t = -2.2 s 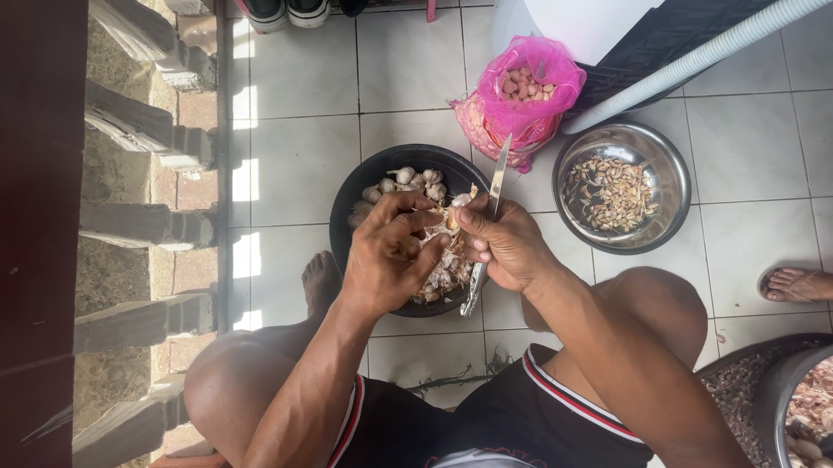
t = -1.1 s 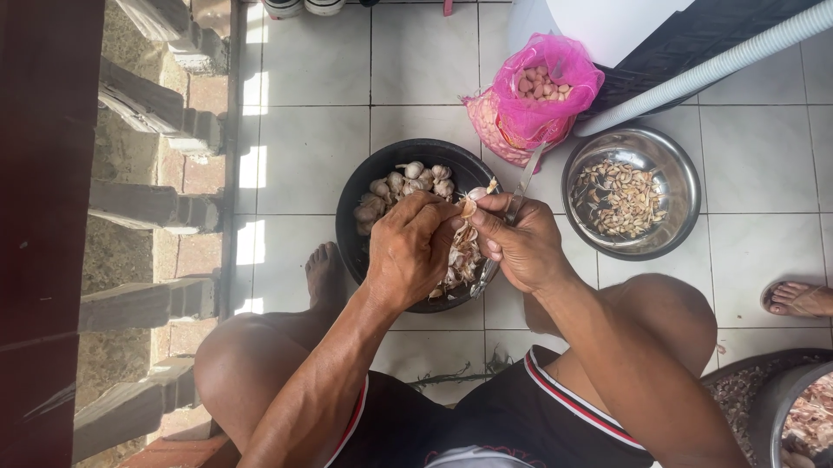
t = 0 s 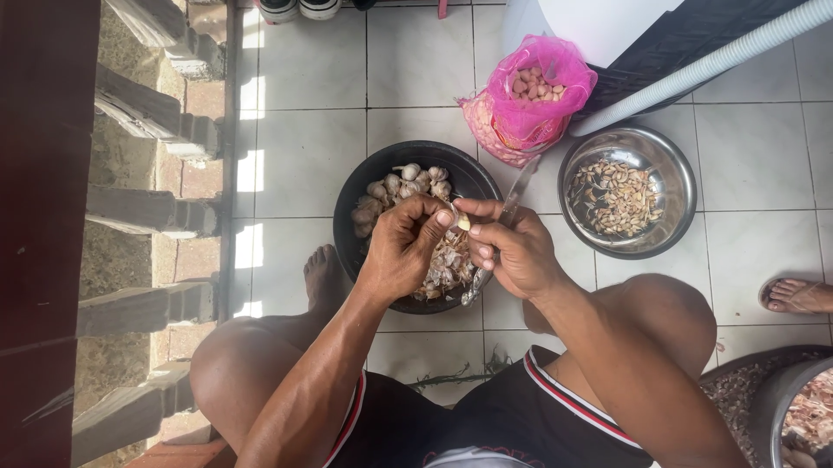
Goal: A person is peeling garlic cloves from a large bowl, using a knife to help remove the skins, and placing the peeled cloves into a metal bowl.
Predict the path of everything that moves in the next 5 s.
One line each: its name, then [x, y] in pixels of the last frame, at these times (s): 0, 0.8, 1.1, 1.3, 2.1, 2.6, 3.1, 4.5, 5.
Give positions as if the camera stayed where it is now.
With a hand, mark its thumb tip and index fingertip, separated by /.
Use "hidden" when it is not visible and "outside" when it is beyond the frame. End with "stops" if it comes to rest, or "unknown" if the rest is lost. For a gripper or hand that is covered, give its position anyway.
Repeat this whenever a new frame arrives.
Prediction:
silver knife: [501, 227] [529, 187] [565, 124] [502, 207] [498, 235] stops
garlic clove: hidden hidden hidden hidden [460, 225] [457, 245] [464, 223] [466, 226] [462, 234]
left hand: [446, 208]/[452, 220] [409, 242]/[415, 241] [423, 227]/[410, 251] [425, 226]/[417, 216] [458, 228]/[454, 228] [440, 218]/[436, 224] [448, 225]/[444, 219] [458, 230]/[454, 229] [445, 234]/[444, 237]
right hand: [466, 230]/[454, 206] [499, 177]/[501, 169] [545, 103]/[562, 92] [468, 192]/[465, 185] [468, 222]/[462, 214] [465, 238]/[457, 229] [470, 221]/[463, 212] [471, 225]/[468, 210] [463, 238]/[462, 222]

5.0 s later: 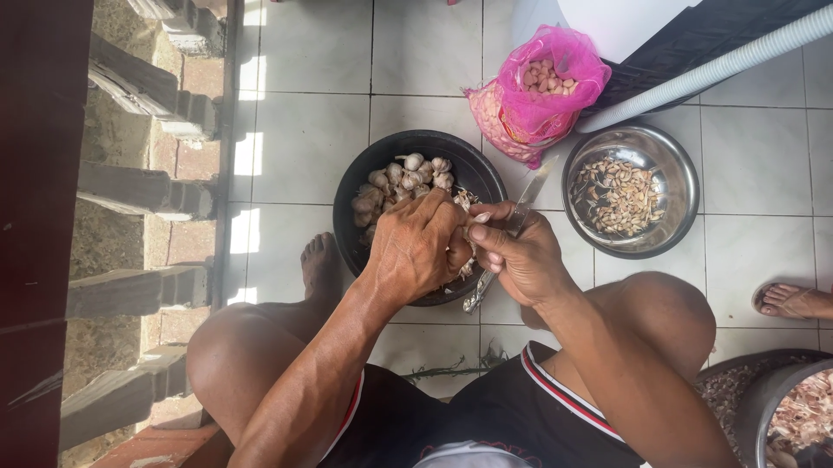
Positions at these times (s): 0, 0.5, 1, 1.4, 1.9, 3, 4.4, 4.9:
partial garlic bulb: hidden hidden hidden hidden hidden [433, 209] [456, 211] [454, 219]
left hand: [456, 225]/[455, 228] [470, 226]/[465, 224] [455, 218]/[452, 222] [458, 206]/[453, 184] [456, 204]/[461, 222] [436, 228]/[436, 194] [456, 217]/[457, 198] [434, 215]/[451, 203]
right hand: [472, 230]/[471, 214] [479, 223]/[473, 200] [471, 228]/[467, 199] [468, 227]/[468, 203] [477, 223]/[472, 207] [456, 202]/[450, 174] [465, 222]/[465, 195] [475, 223]/[460, 208]

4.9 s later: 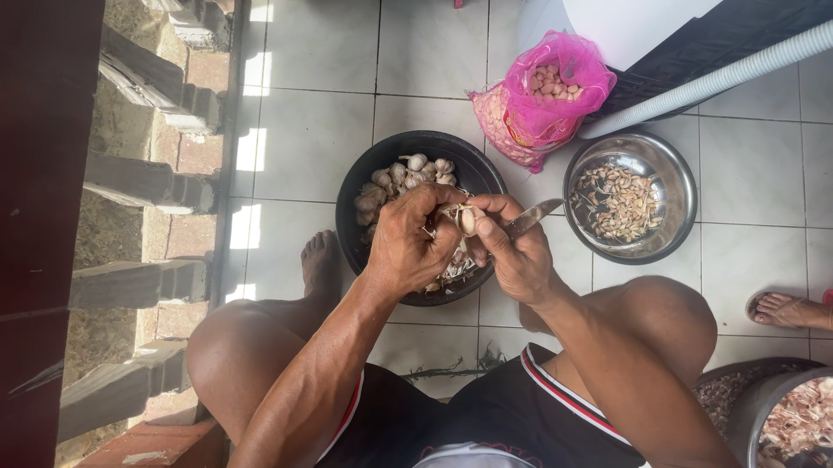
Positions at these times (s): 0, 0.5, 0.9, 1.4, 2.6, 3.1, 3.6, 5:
silver knife: [521, 225] [521, 229] [532, 221] [500, 222] hidden [523, 234] [584, 224] [460, 222]
partial garlic bulb: [463, 218] [467, 216] [410, 182] [379, 161] hidden [437, 212] [339, 198] [413, 222]
garlic clove: hidden [499, 214] [497, 213] [460, 214] hidden hidden hidden hidden
left hand: [444, 214]/[461, 202] [464, 228]/[473, 195] [409, 170]/[416, 174] [389, 157]/[385, 145] [472, 226]/[474, 221] [430, 220]/[447, 204] [347, 194]/[343, 175] [451, 216]/[441, 190]
right hand: [483, 223]/[468, 208] [511, 198]/[482, 196] [509, 202]/[486, 195] [466, 228]/[467, 210] [478, 222]/[478, 227] [493, 236]/[475, 232] [577, 212]/[569, 203] [474, 236]/[461, 201]

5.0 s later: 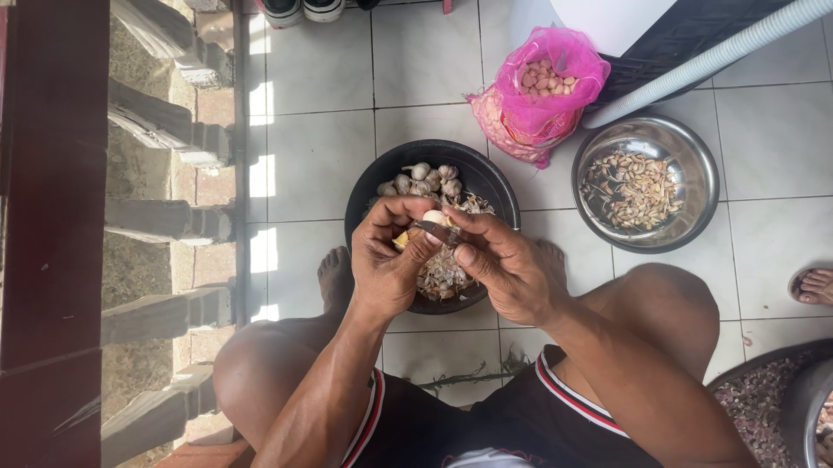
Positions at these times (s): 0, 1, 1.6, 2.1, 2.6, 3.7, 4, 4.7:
silver knife: [449, 235] [449, 247] [456, 232] [454, 227] [496, 231] [505, 223] [514, 224] [505, 247]
garlic clove: [436, 218] [440, 242] [444, 236] [429, 218] [462, 232] [460, 231] [457, 224] [464, 227]
left hand: [439, 230]/[428, 205] [445, 246]/[435, 229] [449, 239]/[442, 225] [422, 205]/[432, 191] [455, 243]/[455, 228] [465, 242]/[454, 223] [456, 231]/[454, 205] [463, 247]/[471, 244]
right hand: [464, 248]/[449, 214] [466, 262]/[455, 237] [464, 245]/[452, 230] [461, 238]/[453, 226] [499, 212]/[484, 206] [468, 226]/[465, 228] [480, 216]/[470, 216] [474, 239]/[468, 243]

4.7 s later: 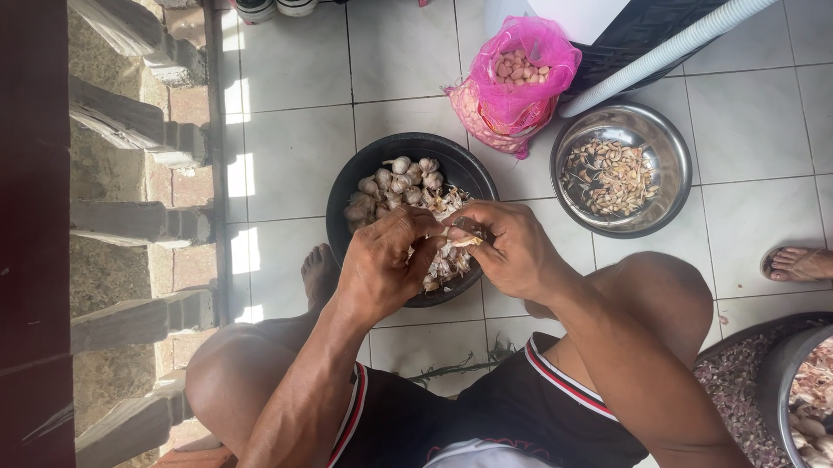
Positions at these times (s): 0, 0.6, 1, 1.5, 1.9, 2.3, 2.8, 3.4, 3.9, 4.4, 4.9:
silver knife: [479, 231] [511, 208] [502, 217] [490, 245] [488, 227] [486, 230] [473, 226] [479, 212] [483, 210] [488, 212] [492, 213]
garlic clove: [439, 214] [445, 216] [422, 198] [521, 88] hidden hidden hidden hidden hidden hidden hidden
garlic clove: hidden hidden hidden hidden hidden hidden [433, 230] [433, 211] [437, 206] [436, 210] [434, 225]
left hand: [438, 234]/[444, 230] [440, 222]/[442, 203] [418, 202]/[422, 186] [505, 83]/[491, 71] [438, 219]/[448, 208] [428, 229]/[425, 237] [402, 190]/[404, 190] [416, 210]/[414, 219] [424, 211]/[421, 205] [429, 216]/[432, 200] [417, 216]/[425, 218]
right hand: [448, 225]/[442, 229] [465, 212]/[457, 217] [464, 196]/[460, 214] [466, 231]/[460, 232] [455, 212]/[451, 208] [450, 226]/[453, 218] [432, 229]/[424, 220] [436, 210]/[435, 203] [443, 208]/[437, 194] [440, 224]/[440, 208] [442, 225]/[435, 214]

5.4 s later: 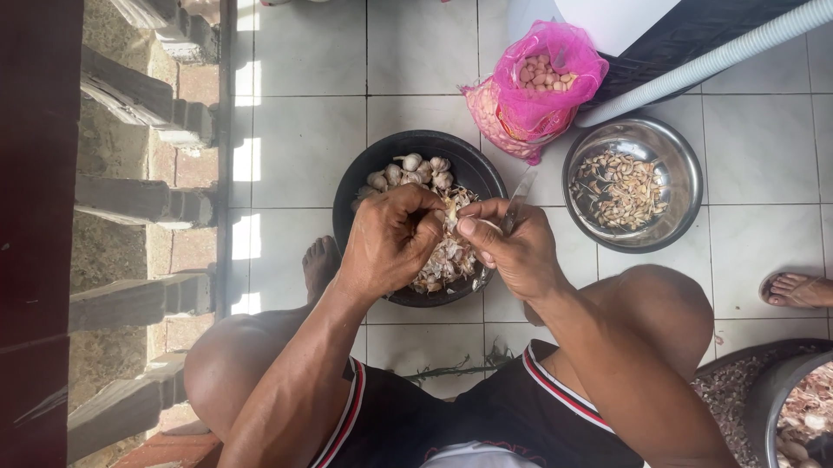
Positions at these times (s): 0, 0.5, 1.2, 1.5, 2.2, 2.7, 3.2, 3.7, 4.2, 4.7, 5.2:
silver knife: [509, 221] [508, 222] [502, 225] [504, 230] [490, 256] [504, 245] [494, 274] [521, 217] [504, 199] [497, 205] [506, 217]
partial garlic bulb: hidden hidden hidden hidden hidden hidden hidden [437, 196] [445, 198] [441, 215] [376, 205]
left hand: [435, 207]/[447, 212] [431, 213]/[441, 226] [440, 226]/[443, 212] [455, 224]/[452, 213] [408, 192]/[401, 188] [398, 190]/[395, 184] [549, 67]/[546, 72] [456, 210]/[433, 182] [454, 223]/[442, 183] [452, 229]/[446, 206] [361, 195]/[385, 190]
right hand: [461, 225]/[460, 220] [469, 217]/[460, 200] [474, 223]/[459, 210] [475, 230]/[458, 208] [464, 242]/[452, 242] [491, 261]/[484, 255] [472, 278]/[471, 248] [481, 206]/[482, 193] [449, 206]/[449, 187] [448, 220]/[449, 208] [465, 219]/[451, 202]

